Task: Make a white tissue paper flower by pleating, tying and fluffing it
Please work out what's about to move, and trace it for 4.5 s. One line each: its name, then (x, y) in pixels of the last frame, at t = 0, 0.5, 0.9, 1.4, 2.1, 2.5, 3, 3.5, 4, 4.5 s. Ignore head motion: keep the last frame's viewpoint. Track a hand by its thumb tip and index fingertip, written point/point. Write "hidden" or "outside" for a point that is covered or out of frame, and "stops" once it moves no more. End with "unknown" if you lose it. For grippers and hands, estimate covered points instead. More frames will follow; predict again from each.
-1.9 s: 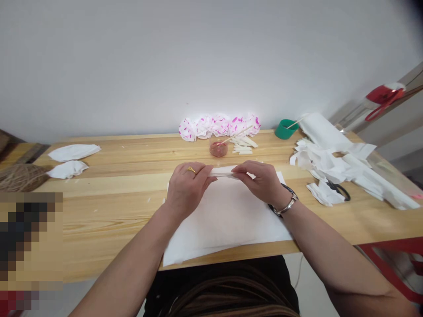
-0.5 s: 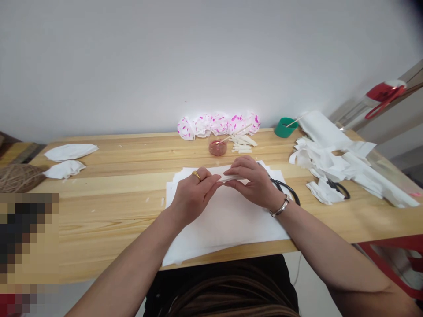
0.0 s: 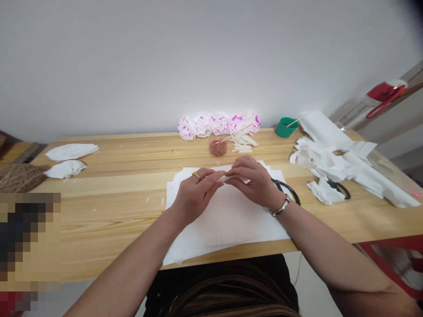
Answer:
pleated white tissue paper: (224, 179) (224, 181) (224, 181) (224, 179) (223, 173) (221, 175) (220, 175) (221, 174) (220, 174) (220, 171)
left hand: (218, 184)/(226, 173) (220, 183)/(224, 182) (220, 185)/(225, 180) (217, 181)/(220, 182) (211, 179)/(215, 178) (205, 174)/(205, 169) (201, 174)/(204, 171) (205, 178)/(205, 173) (205, 183)/(205, 172) (204, 175)/(203, 170)
right hand: (228, 179)/(226, 178) (227, 182)/(226, 181) (227, 182)/(227, 183) (232, 175)/(232, 177) (237, 172)/(237, 175) (239, 167)/(237, 161) (240, 168)/(236, 168) (238, 170)/(234, 169) (238, 176)/(235, 169) (239, 170)/(236, 167)

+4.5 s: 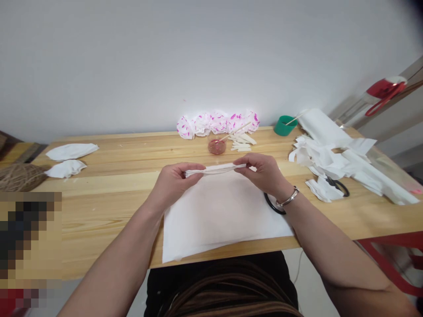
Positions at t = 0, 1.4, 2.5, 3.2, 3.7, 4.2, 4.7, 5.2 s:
pleated white tissue paper: (218, 169) (222, 176) (219, 172) (220, 175) (219, 174) (225, 173) (226, 164) (222, 175)
left hand: (203, 174)/(202, 169) (218, 181)/(213, 186) (224, 169)/(228, 174) (225, 169)/(230, 181) (224, 169)/(227, 179) (231, 186)/(233, 181) (226, 171)/(229, 181) (224, 170)/(231, 178)
right hand: (237, 168)/(235, 165) (232, 172)/(226, 172) (220, 166)/(225, 174) (223, 166)/(224, 176) (218, 169)/(225, 177) (223, 162)/(234, 176) (224, 161)/(234, 178) (223, 164)/(230, 178)

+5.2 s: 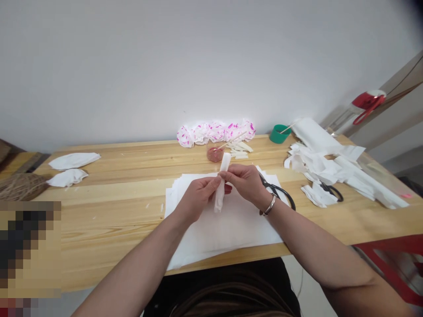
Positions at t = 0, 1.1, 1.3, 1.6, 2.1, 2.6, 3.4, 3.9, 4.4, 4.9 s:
pleated white tissue paper: (221, 182) (220, 184) (222, 178) (221, 181) (224, 188) (211, 179) (216, 182) (216, 181) stops
left hand: (223, 178)/(230, 185) (225, 179)/(227, 178) (224, 178)/(225, 175) (225, 180)/(226, 176) (229, 186)/(231, 186) (211, 174)/(216, 172) (218, 177)/(219, 179) (217, 177)/(219, 174) stops
right hand: (222, 172)/(229, 185) (216, 180)/(224, 180) (219, 173)/(225, 177) (223, 169)/(223, 175) (223, 170)/(229, 176) (227, 172)/(219, 160) (222, 180)/(216, 182) (221, 182)/(218, 182) (220, 182)/(219, 183) (221, 185)/(215, 185)

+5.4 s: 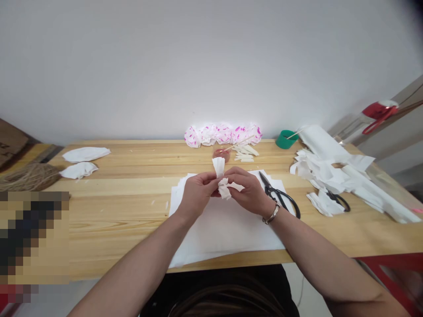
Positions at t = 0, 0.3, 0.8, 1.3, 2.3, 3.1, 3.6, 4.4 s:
pleated white tissue paper: (221, 179) (222, 174) (225, 170) (226, 172) (232, 178) stops
left hand: (226, 178)/(224, 174) (225, 177)/(225, 175) (224, 178)/(224, 172) (224, 180)/(227, 175) (228, 182)/(231, 181) (231, 188)/(228, 191) (234, 188)/(230, 182) (223, 180)/(230, 181)
right hand: (225, 186)/(220, 186) (226, 183)/(221, 184) (228, 176)/(231, 183) (229, 176)/(231, 180) (232, 173)/(234, 171) (235, 174)/(236, 169) (236, 173)/(238, 168) (234, 175)/(235, 172)

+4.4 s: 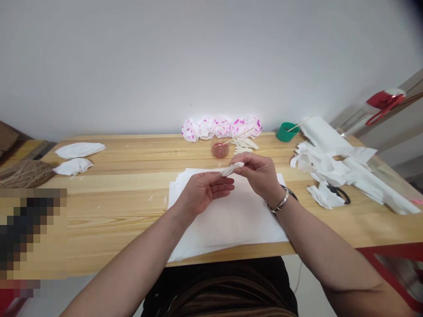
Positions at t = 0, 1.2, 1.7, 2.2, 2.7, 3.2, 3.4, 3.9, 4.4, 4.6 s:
pleated white tissue paper: (231, 170) (227, 181) (221, 178) (226, 184) (227, 185) (226, 184) (228, 185) (226, 182) (223, 179) (221, 179)
left hand: (222, 174)/(229, 175) (219, 177)/(221, 175) (221, 177)/(226, 177) (227, 185)/(231, 183) (229, 187)/(233, 186) (229, 186)/(232, 186) (229, 187)/(234, 187) (230, 181)/(233, 182) (226, 179)/(227, 182) (225, 179)/(225, 184)
right hand: (233, 169)/(234, 165) (223, 188)/(220, 183) (229, 175)/(222, 166) (229, 184)/(223, 183) (225, 178)/(227, 182) (226, 188)/(226, 184) (227, 181)/(230, 183) (226, 176)/(231, 180) (224, 174)/(229, 180) (223, 175)/(230, 179)

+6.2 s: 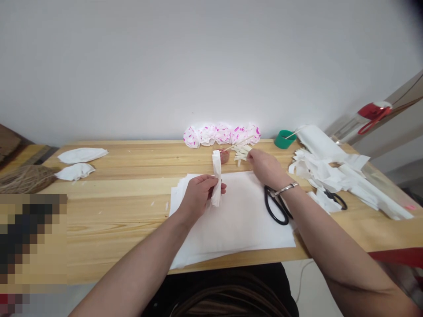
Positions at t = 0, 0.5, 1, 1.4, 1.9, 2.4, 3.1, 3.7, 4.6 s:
pleated white tissue paper: (217, 178) (216, 178) (223, 182) (225, 184) (226, 186) (226, 187) (227, 184) (223, 184) (223, 185)
thin cream paper tie strip: (241, 158) (240, 161) (228, 177) (222, 183) (224, 185) (223, 187) (222, 179) (222, 184) (224, 185)
left hand: (220, 179)/(219, 182) (219, 178)/(219, 181) (227, 183)/(228, 185) (229, 184)/(231, 187) (230, 186)/(231, 189) (230, 184)/(230, 187) (228, 186)/(227, 188) stops
right hand: (251, 158)/(248, 160) (248, 165)/(244, 169) (230, 177)/(227, 177) (228, 183)/(225, 184) (228, 183)/(225, 185) (230, 187)/(226, 188) (215, 185)/(222, 184) (220, 190)/(222, 188) (228, 183)/(225, 189)

